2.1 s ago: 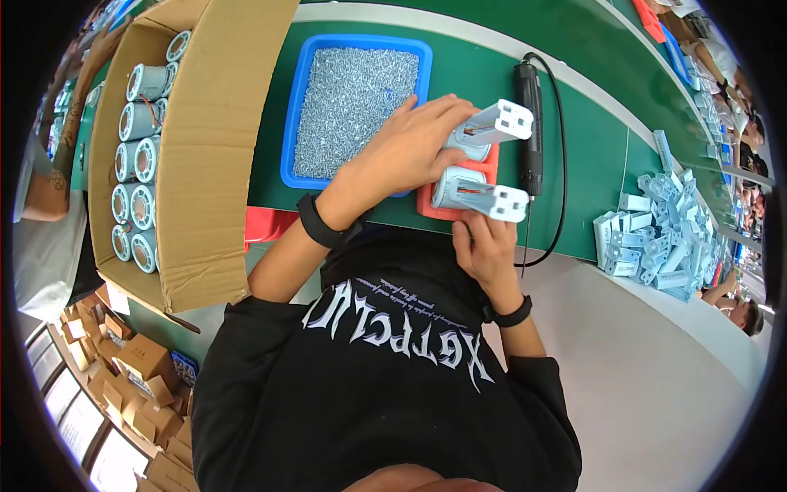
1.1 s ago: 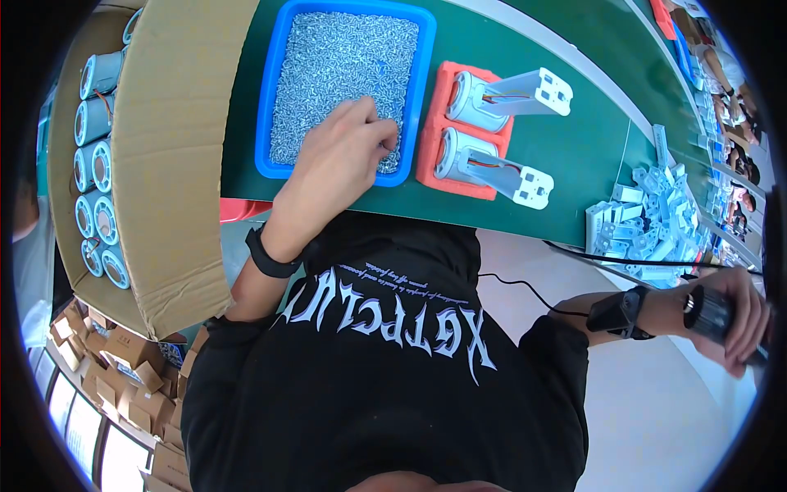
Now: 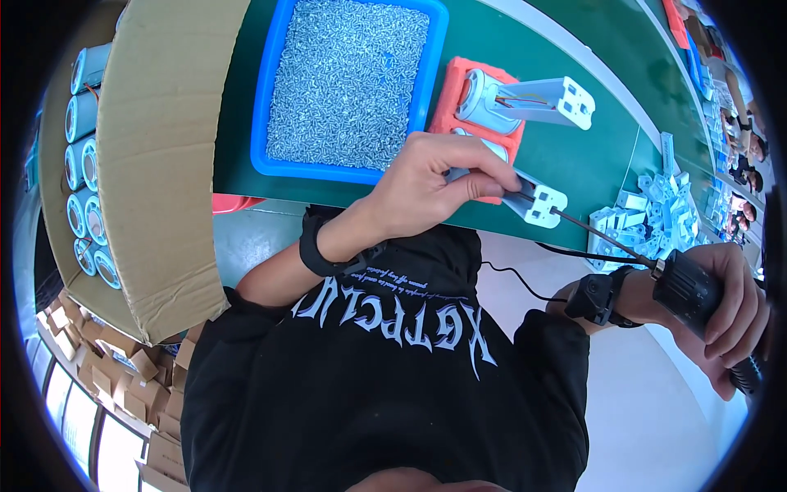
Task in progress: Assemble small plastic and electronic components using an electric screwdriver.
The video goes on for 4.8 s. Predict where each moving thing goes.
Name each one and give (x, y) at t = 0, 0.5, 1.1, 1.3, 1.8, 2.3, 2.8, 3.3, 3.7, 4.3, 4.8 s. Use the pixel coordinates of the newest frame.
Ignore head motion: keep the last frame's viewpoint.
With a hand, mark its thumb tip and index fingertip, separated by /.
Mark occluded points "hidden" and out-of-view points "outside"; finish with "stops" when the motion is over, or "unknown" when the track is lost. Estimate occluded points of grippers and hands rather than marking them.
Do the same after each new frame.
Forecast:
black electric screwdriver: (711, 312) (684, 320) (671, 306) (668, 298) (669, 308) (710, 304) (707, 303) (673, 307) (662, 302) (692, 299) (706, 311)
light blue fan body with handle: (510, 184) (503, 179) (503, 179) (503, 179) (512, 188) (512, 180) (505, 178) (499, 173) (499, 173) (510, 174) (506, 175)
left hand: (496, 190)/(508, 182) (378, 142)/(388, 133) (383, 131)/(392, 125) (380, 113)/(388, 108) (475, 174)/(493, 174) (479, 171)/(493, 170) (486, 185)/(499, 174) (378, 141)/(380, 135) (414, 135)/(432, 127) (476, 157)/(484, 148) (481, 179)/(493, 175)
right hand: (730, 394)/(734, 360) (685, 404)/(697, 377) (673, 390)/(686, 368) (668, 357)/(678, 354) (681, 406)/(708, 389) (728, 390)/(731, 356) (728, 387)/(733, 354) (671, 398)/(694, 371) (666, 386)/(703, 386) (709, 394)/(747, 356) (723, 399)/(742, 373)

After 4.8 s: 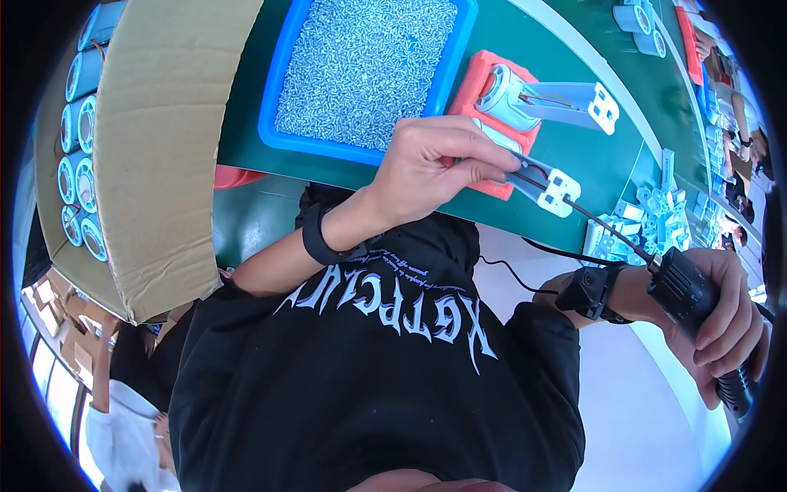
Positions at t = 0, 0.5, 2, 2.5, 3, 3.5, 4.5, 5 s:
black electric screwdriver: (703, 317) (684, 318) (713, 370) (750, 323) (749, 303) (738, 259) (743, 235) (723, 242)
light blue fan body with handle: (545, 102) (545, 102) (545, 102) (551, 104) (545, 112) (549, 118) (545, 113) (545, 113)
left hand: (495, 171)/(509, 168) (399, 118)/(408, 107) (484, 151)/(495, 145) (533, 99)/(549, 96) (525, 109)/(541, 105) (529, 112)/(542, 107) (412, 102)/(410, 98) (455, 80)/(456, 77)
right hand: (715, 403)/(734, 379) (675, 393)/(690, 382) unknown

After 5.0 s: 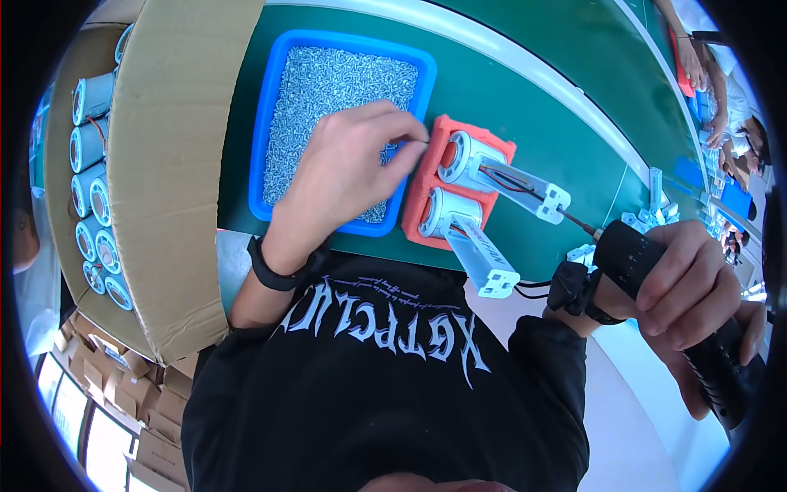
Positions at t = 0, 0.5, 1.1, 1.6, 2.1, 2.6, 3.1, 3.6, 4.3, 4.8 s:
black electric screwdriver: (674, 305) (664, 304) (690, 316) (683, 314) (691, 323) (669, 302) (672, 282) (680, 280) (699, 301) (674, 303)
left hand: (414, 149)/(415, 146) (471, 164)/(477, 158) (483, 169)/(485, 164) (484, 172)/(486, 169) (485, 182)/(494, 173) (381, 168)/(381, 164) (460, 144)/(475, 134) (470, 157)/(482, 145) (475, 164)/(492, 164) (382, 158)/(394, 152)
right hand: (680, 424)/(732, 360) (673, 415)/(706, 377) (702, 413)/(729, 379) (695, 413)/(726, 380) (701, 416)/(731, 380) (666, 432)/(710, 383) (678, 428)/(737, 357) (684, 405)/(735, 336) (715, 399)/(744, 358) (681, 411)/(725, 371)

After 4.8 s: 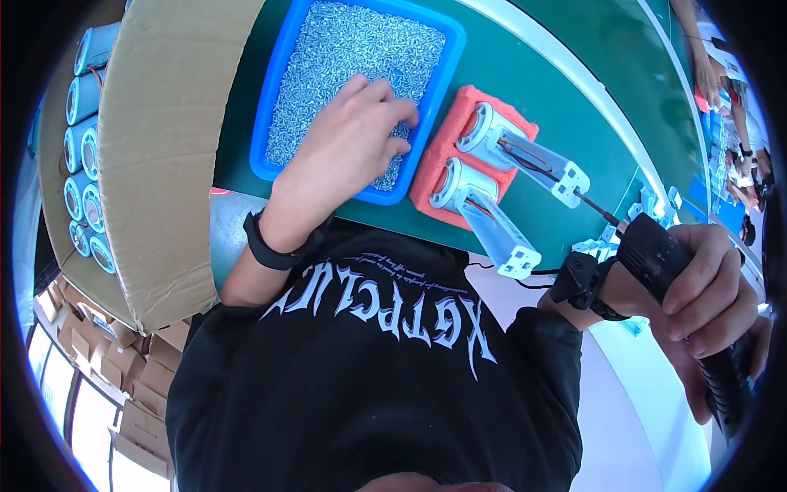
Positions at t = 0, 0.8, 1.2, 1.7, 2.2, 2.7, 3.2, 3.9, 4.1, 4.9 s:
black electric screwdriver: (689, 305) (671, 321) (661, 319) (684, 222) (513, 146) (499, 145) (549, 156) (554, 166) (572, 168) (578, 173)
light blue fan body with handle: (484, 216) (484, 216) (484, 216) (484, 216) hidden outside outside hidden hidden hidden
light blue fan body with handle: (521, 153) (521, 153) (519, 171) (519, 156) hidden hidden (665, 15) hidden hidden hidden
red two-slot holder: (475, 160) (475, 160) (475, 160) (475, 160) (475, 160) (475, 160) (475, 160) (475, 160) (475, 160) (480, 119)
light blue plastic handle shell: hidden hidden hidden hidden (674, 180) (674, 180) (659, 163) (633, 200) stops
left hand: (400, 126)/(413, 120) (462, 141)/(487, 111) (480, 160)/(511, 135) (464, 194)/(496, 162) unknown
right hand: (687, 414)/(733, 376) (670, 429)/(708, 401) (653, 426)/(695, 403) (709, 215)/(699, 179) (490, 152)/(508, 135) (488, 182)/(491, 145) (527, 171)/(549, 161) (554, 150)/(578, 127) (568, 159)/(597, 140) (452, 167)/(457, 101)

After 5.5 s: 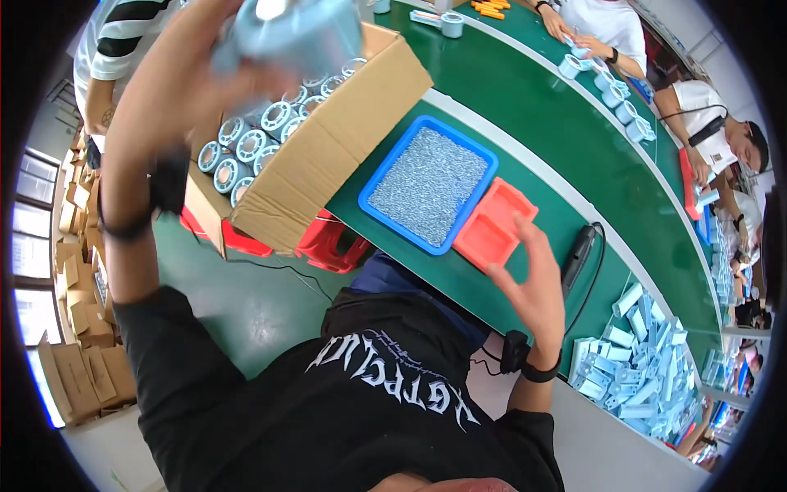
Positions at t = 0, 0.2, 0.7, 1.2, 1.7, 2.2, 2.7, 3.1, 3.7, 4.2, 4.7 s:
light blue cylindrical motor housing: (301, 34) (495, 295) (497, 216) (496, 238) stops
light blue cylindrical motor housing: hidden hidden (624, 250) (514, 211) (510, 215) (507, 212) (512, 207) (515, 209) (515, 211) (512, 202) (508, 210)
light blue plastic handle shell: (628, 299) (628, 299) (628, 299) (628, 299) (628, 299) (628, 299) (628, 299) (628, 299) (645, 271) (557, 219) (525, 215)
left hand: (292, 79)/(312, 5) (457, 317)/(512, 291) (503, 222)/(511, 191) (479, 258)/(503, 231) (476, 260)/(498, 231) (470, 261)/(493, 232) (498, 210)/(509, 195) (511, 205)/(518, 205) (511, 211)/(522, 211) (515, 216)/(521, 212) (501, 220)/(513, 193)
right hand: (484, 282)/(513, 215) (474, 318)/(510, 239) (624, 257)/(633, 236) (512, 229)/(518, 195) (512, 246)/(511, 225) (511, 235)/(521, 208) (565, 277)/(572, 259) (658, 276)/(660, 270) (631, 271)/(650, 256) (529, 226)/(553, 197) (515, 228)/(522, 204)

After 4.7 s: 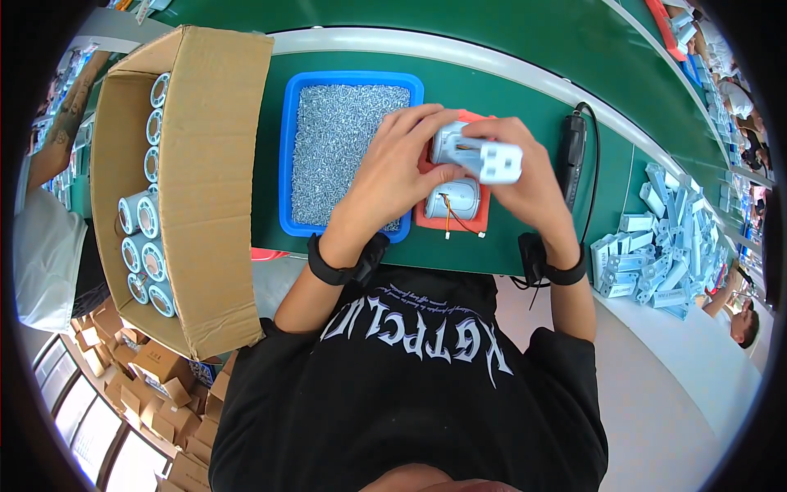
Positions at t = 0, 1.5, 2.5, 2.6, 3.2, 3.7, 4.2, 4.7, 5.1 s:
light blue plastic handle shell: hidden hidden (536, 232) (534, 234) (554, 236) (529, 242) (498, 224) (482, 195) (469, 206)
left hand: (451, 162)/(451, 120) (415, 165)/(423, 125) (456, 200)/(470, 194) (456, 201)/(470, 194) (458, 202)/(470, 195) (461, 206)/(472, 200) (447, 211)/(457, 179) (453, 221)/(450, 171) (458, 220)/(449, 174)
right hand: (474, 165)/(470, 132) (674, 161)/(677, 158) (567, 218)/(565, 179) (565, 212)/(558, 176) (537, 251)/(533, 184) (481, 260)/(513, 207) (458, 236)/(477, 197) (465, 210)/(471, 186) (460, 216)/(467, 184)

